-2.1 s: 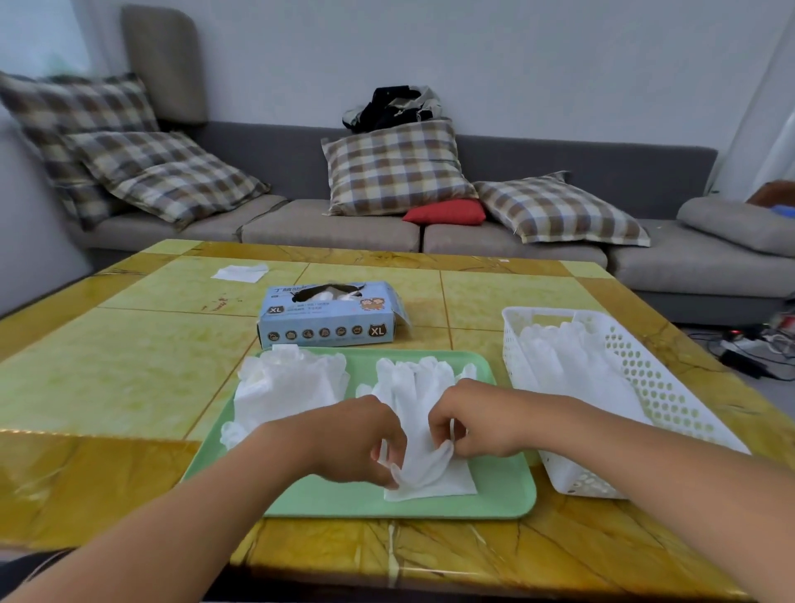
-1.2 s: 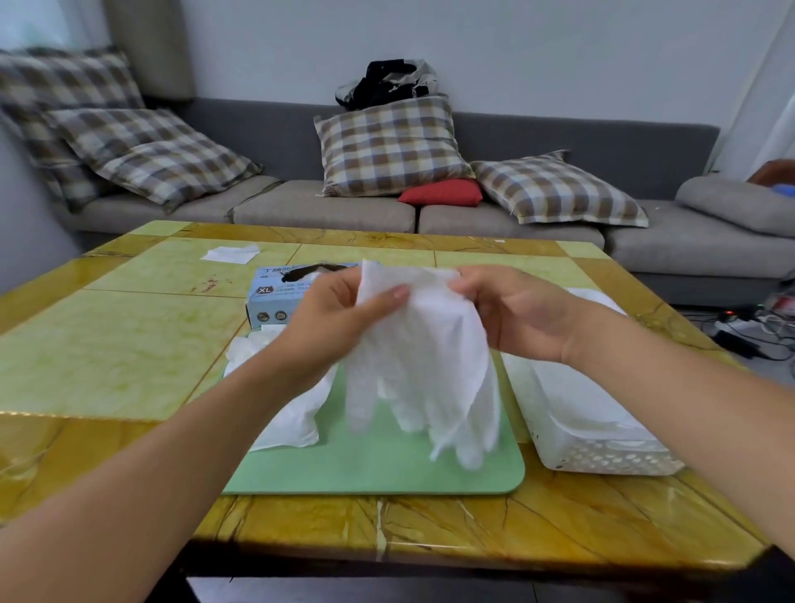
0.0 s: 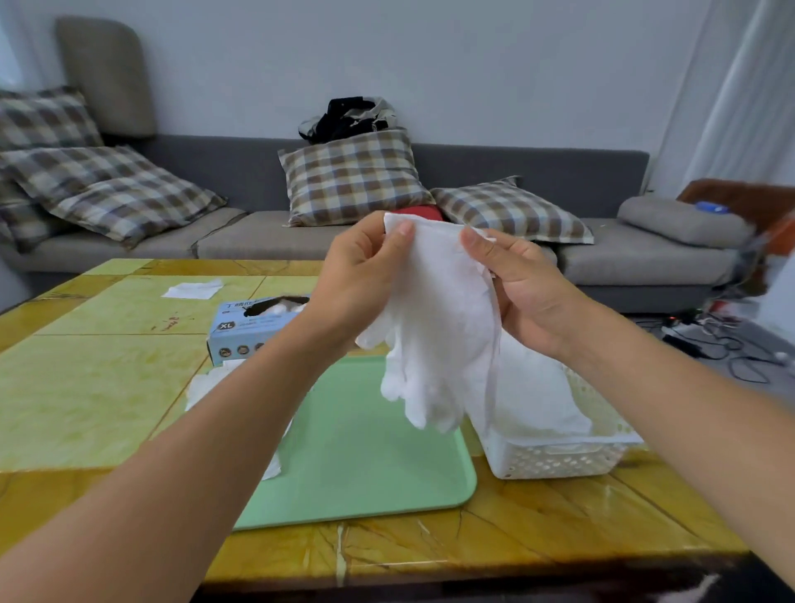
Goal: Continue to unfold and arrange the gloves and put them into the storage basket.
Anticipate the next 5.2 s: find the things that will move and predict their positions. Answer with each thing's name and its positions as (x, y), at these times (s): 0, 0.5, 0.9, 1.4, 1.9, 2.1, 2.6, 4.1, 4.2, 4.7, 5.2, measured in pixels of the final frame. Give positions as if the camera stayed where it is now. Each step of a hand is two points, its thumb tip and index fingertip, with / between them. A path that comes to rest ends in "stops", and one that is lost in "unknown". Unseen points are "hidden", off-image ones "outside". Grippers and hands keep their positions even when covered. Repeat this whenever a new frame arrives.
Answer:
pair of white disposable gloves: (437, 321) (536, 313) (532, 326) (531, 353) (505, 353) stops
white disposable glove: hidden hidden hidden hidden hidden hidden hidden (346, 397) (351, 392) (372, 408) (375, 417)
left hand: (404, 225)/(428, 234) (531, 234)/(528, 249) (535, 246)/(537, 251) (525, 378)/(488, 372) (522, 416)/(541, 432) (526, 407)/(539, 424) (339, 341)/(353, 344) (256, 368)/(268, 316) (320, 351)/(325, 335) (360, 354)/(356, 366) (346, 367)/(329, 377)
right hand: (459, 238)/(442, 245) (563, 237)/(543, 239) (560, 240)/(546, 243) (566, 369)/(556, 353) (540, 368)/(545, 377) (530, 435)/(484, 370) (399, 354)/(391, 333) (344, 343)/(320, 357) (346, 335)/(313, 353) (376, 341)/(358, 356) (373, 356)/(368, 371)

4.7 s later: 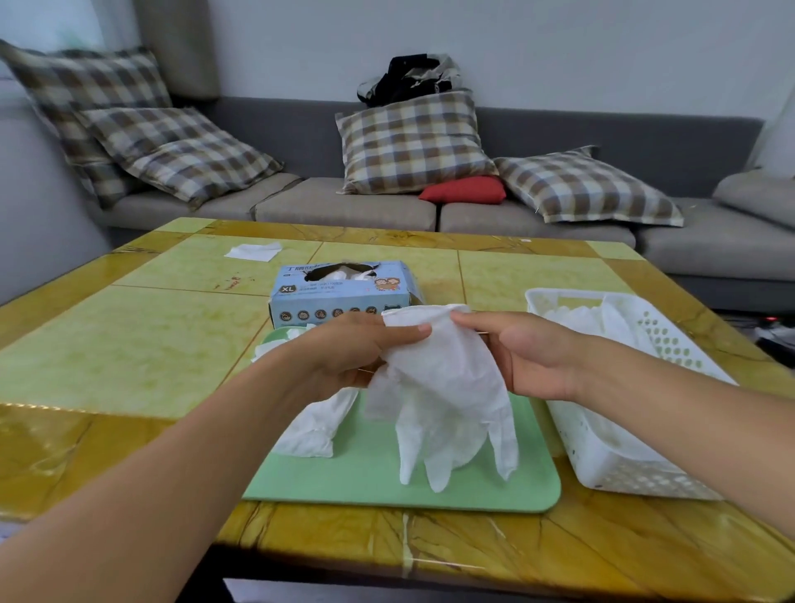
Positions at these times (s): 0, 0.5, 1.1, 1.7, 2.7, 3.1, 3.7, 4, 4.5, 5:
white disposable glove: (445, 392) (442, 401) (423, 371) (423, 429) stops
white disposable glove: hidden hidden hidden (307, 409) (292, 388) (302, 381) (323, 366) (352, 353) (434, 342) (431, 331)
left hand: (435, 331)/(429, 343) (412, 343)/(393, 352) (394, 422)/(402, 410) (343, 381)/(336, 368) (269, 436)/(298, 341) (286, 421)/(293, 324) (311, 406)/(316, 348) (299, 383)/(311, 331) (285, 386)/(324, 354) (428, 299)/(432, 296)
right hand: (451, 318)/(428, 332) (441, 333)/(435, 349) (455, 407)/(447, 402) (414, 422)/(414, 367) (316, 420)/(330, 429) (331, 389)/(332, 385) (346, 349)/(349, 347) (388, 340)/(373, 346) (421, 300)/(408, 302) (450, 309)/(430, 291)

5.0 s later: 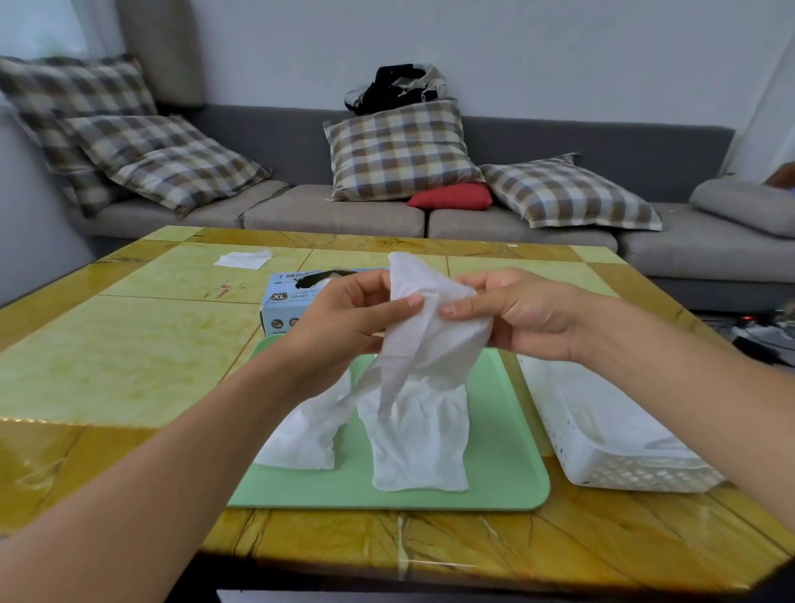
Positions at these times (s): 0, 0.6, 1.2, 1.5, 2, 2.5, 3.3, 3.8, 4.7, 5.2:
white disposable glove: (422, 336) (417, 385) (411, 381) (418, 411) (418, 403) (420, 425) (417, 433) (415, 403) (577, 320) (667, 216)
left hand: (419, 305)/(423, 301) (415, 313)/(409, 312) (374, 402)/(396, 404) (396, 447)/(402, 443) (394, 417)/(402, 415) (403, 421)/(400, 376) (409, 420)/(412, 378) (386, 518)/(402, 450) (583, 213)/(589, 240) (662, 121)/(648, 145)
right hand: (441, 314)/(420, 297) (428, 318)/(427, 313) (436, 406)/(428, 406) (448, 453)/(436, 451) (444, 440)/(437, 439) (419, 353)/(427, 351) (454, 426)/(435, 406) (432, 447)/(436, 447) (607, 236)/(570, 232) (707, 143)/(689, 124)

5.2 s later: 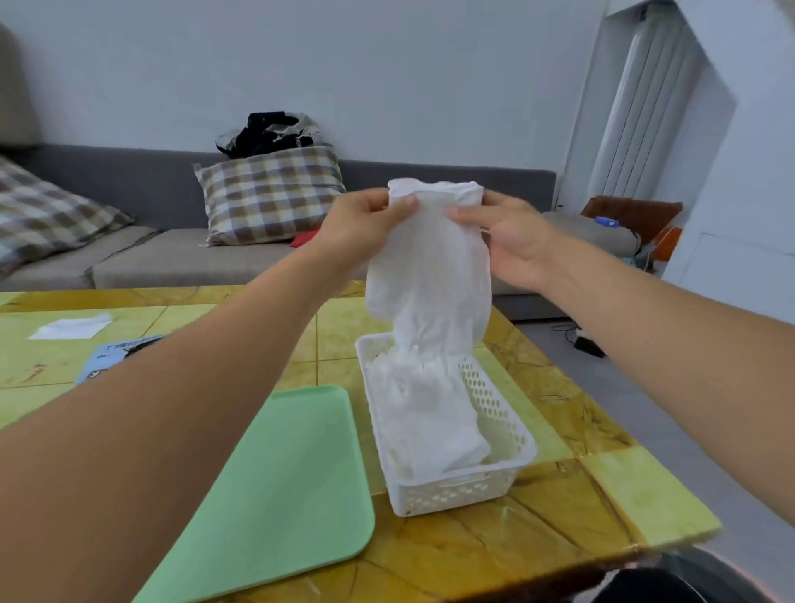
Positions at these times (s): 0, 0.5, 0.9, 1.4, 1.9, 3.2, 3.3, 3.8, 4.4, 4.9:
white disposable glove: (430, 274) (424, 386) (385, 384) stops
white disposable glove: hidden hidden hidden hidden hidden (173, 508) (169, 465) (184, 475) (235, 429) (234, 500)
left hand: (413, 200)/(414, 215) (414, 435)/(415, 427) (422, 376)/(407, 375) unknown
right hand: (447, 216)/(439, 199) (457, 429)/(456, 423) (445, 396)/(433, 379) unknown

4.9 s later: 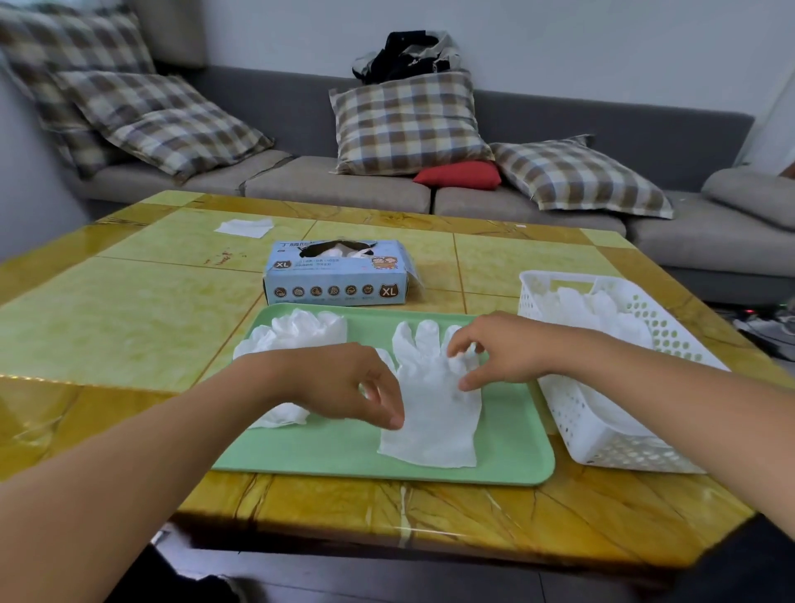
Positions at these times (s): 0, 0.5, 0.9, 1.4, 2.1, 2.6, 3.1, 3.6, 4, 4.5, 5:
white disposable glove: hidden (266, 374) (271, 368) (331, 329) (451, 342) (436, 352) (445, 334) (445, 378) (442, 388) (436, 390) (427, 383)
left hand: (402, 423)/(402, 422) (258, 332)/(275, 320) (229, 373)/(277, 327) (266, 370)/(293, 345) (432, 318)/(437, 284) (440, 289)/(441, 288) (430, 345)/(435, 340) (456, 435)/(452, 432) (401, 364)/(382, 347) (378, 357)/(368, 359) (376, 350)/(372, 346)
right hand: (452, 385)/(445, 357) (266, 405)/(271, 367) (284, 418)/(290, 405) (360, 307)/(352, 317) (438, 267)/(426, 287) (454, 299)/(439, 289) (468, 347)/(466, 341) (491, 389)/(473, 395) (472, 346)/(463, 341) (442, 326)/(434, 331) (402, 317)/(409, 315)

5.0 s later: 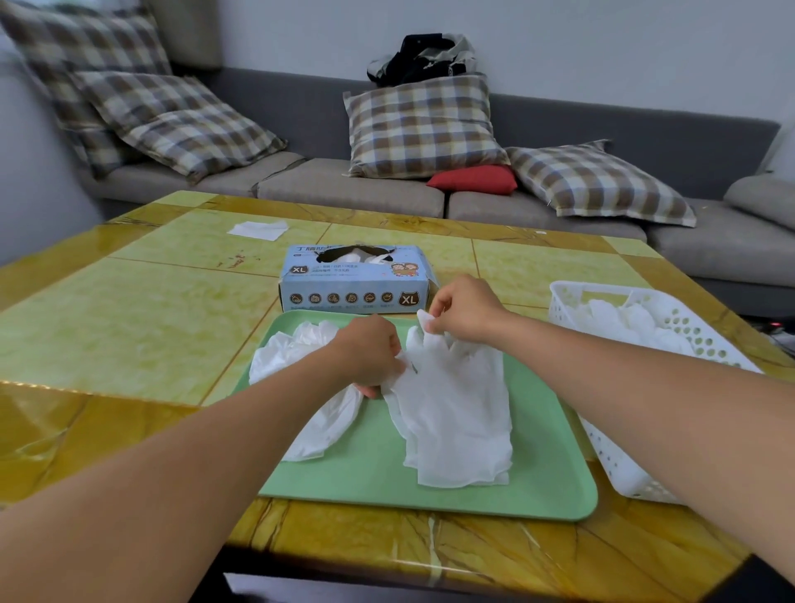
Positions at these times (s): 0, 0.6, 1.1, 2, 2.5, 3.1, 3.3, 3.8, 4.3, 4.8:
white disposable glove: (452, 400) (449, 404) (455, 404) (455, 404) (455, 404) (461, 358) (467, 349) (623, 287) (745, 160) (661, 360)
left hand: (397, 362)/(393, 359) (427, 350)/(405, 320) (453, 432)/(440, 365) (455, 444)/(448, 357) (424, 445)/(440, 440) (470, 322)/(470, 327) (481, 271)/(471, 303) (730, 139)/(696, 175) (779, 109)/(760, 125) (658, 413)/(661, 397)
right hand: (423, 327)/(432, 325) (464, 343)/(457, 326) (462, 335)/(448, 310) (507, 362)/(492, 338) (519, 462)/(467, 449) (494, 322)/(482, 339) (504, 305)/(466, 306) (771, 150)/(708, 150) outside (742, 427)/(727, 412)

